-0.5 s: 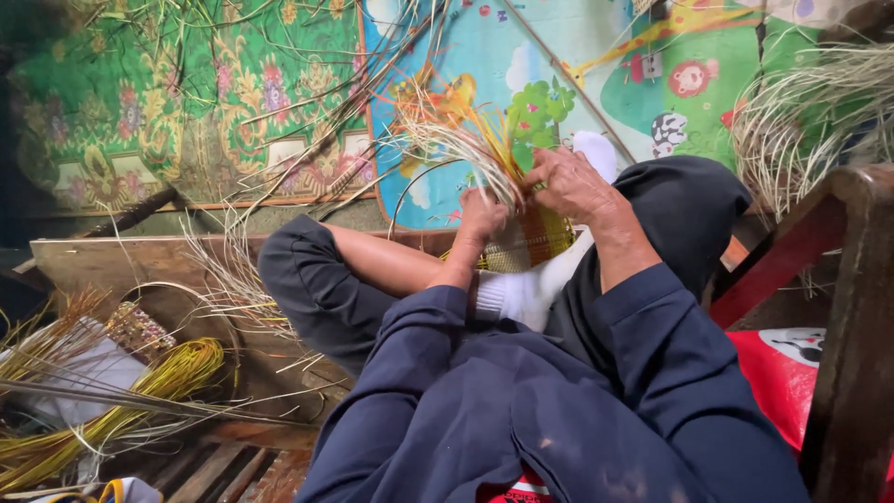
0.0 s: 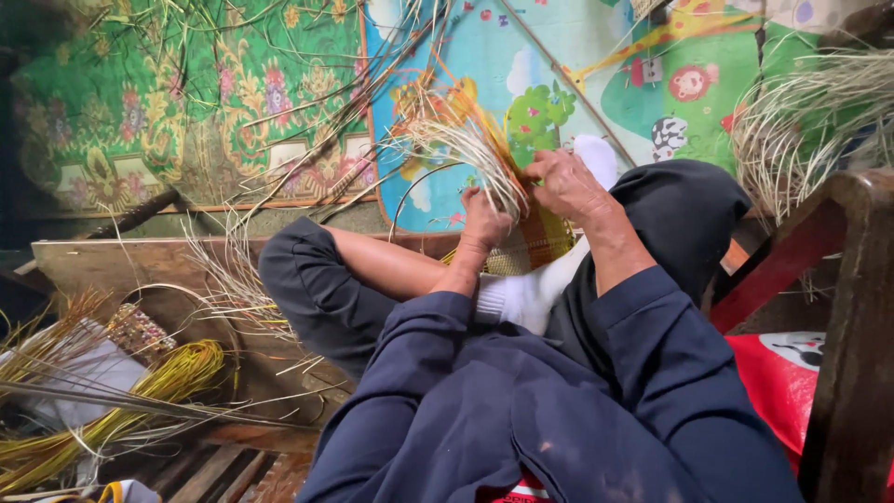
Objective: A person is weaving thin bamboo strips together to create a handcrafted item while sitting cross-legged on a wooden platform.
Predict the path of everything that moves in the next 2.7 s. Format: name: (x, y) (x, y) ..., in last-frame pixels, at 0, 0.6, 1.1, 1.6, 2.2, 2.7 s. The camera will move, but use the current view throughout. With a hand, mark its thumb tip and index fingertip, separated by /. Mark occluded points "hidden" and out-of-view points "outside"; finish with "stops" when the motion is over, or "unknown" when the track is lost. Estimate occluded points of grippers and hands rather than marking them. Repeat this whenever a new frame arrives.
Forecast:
left hand: (507, 213)/(510, 206) (503, 215)/(504, 207) (509, 198)/(506, 194) (514, 193)/(509, 188) (510, 207)/(509, 204) (521, 206)/(514, 199)

